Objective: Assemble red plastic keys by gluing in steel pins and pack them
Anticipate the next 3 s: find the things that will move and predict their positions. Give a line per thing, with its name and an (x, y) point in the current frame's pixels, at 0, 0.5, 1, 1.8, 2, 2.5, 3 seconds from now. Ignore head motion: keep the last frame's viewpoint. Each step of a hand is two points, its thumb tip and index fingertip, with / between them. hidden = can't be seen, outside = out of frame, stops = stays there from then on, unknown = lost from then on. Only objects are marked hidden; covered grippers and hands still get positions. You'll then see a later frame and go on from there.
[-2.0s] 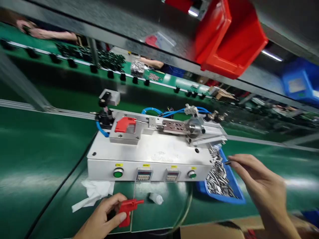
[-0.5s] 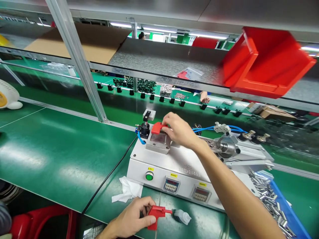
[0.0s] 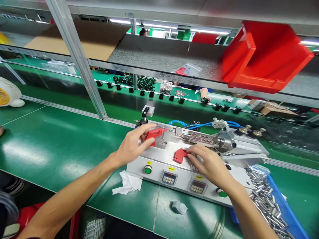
red plastic key body: (179, 155) (181, 156) (182, 156) (182, 156) (183, 154) (178, 170) (172, 202)
red plastic key body: (155, 135) (159, 130) (154, 133) stops
left hand: (151, 137)/(155, 127) (158, 131)/(159, 128) (146, 168)/(149, 170) (166, 167)/(169, 167) (182, 163)/(186, 153) (186, 169)/(180, 170) (172, 182)/(167, 195)
right hand: (189, 152)/(186, 155) (191, 157)/(185, 153) (219, 191)/(218, 187) (215, 188)/(219, 187) (215, 189)/(219, 186) (219, 191)/(222, 188) (180, 199)/(182, 185)

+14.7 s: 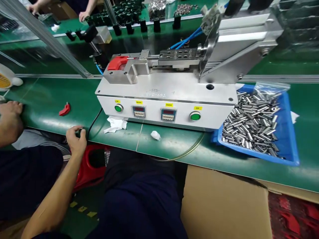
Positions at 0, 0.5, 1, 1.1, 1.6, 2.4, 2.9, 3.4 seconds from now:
red plastic key body: hidden hidden outside outside (121, 156) (123, 139) (127, 138) (129, 138)
small white glue bottle: (156, 135) (156, 135) (156, 135) (156, 135) (156, 135) (161, 138) stops

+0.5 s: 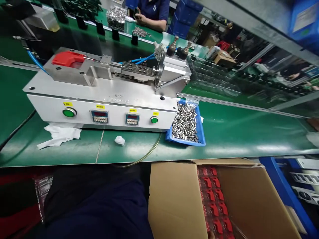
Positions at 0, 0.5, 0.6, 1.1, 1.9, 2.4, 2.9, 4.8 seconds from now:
red plastic key body: hidden (242, 209) (195, 187) (77, 168) (78, 146) (86, 144) (88, 143) (89, 142)
small white glue bottle: (120, 141) (120, 141) (120, 141) (120, 141) (128, 139) (132, 137) (130, 139) (132, 141)

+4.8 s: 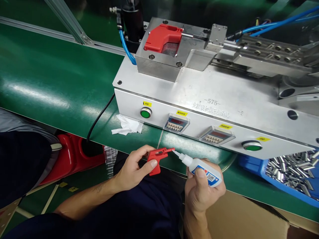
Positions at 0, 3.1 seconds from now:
red plastic key body: (156, 159) (148, 157)
small white glue bottle: (202, 171) (188, 165)
left hand: (157, 159)/(160, 157) (151, 154)/(148, 150)

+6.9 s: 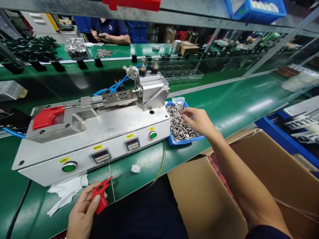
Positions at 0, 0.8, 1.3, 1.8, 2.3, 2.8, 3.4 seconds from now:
red plastic key body: (47, 118) (47, 118) (47, 118) (47, 118) (8, 87) (102, 122) (101, 121)
red plastic key body: (100, 197) (92, 181) (67, 214) (66, 208) outside (49, 101) (36, 106)
steel pin: hidden (151, 100) (66, 93) (69, 95) (73, 96) (77, 98) (77, 98)
left hand: (100, 191)/(99, 184) (99, 176)/(100, 168) (75, 206)/(81, 194) (75, 201)/(78, 190) outside (35, 103)/(40, 99) (37, 130)/(44, 121)
right hand: (181, 117)/(176, 118) (147, 97)/(149, 100) (68, 91)/(57, 95) (59, 98)/(63, 101) (32, 83)/(35, 85) (106, 117)/(110, 119) (131, 118)/(127, 116)

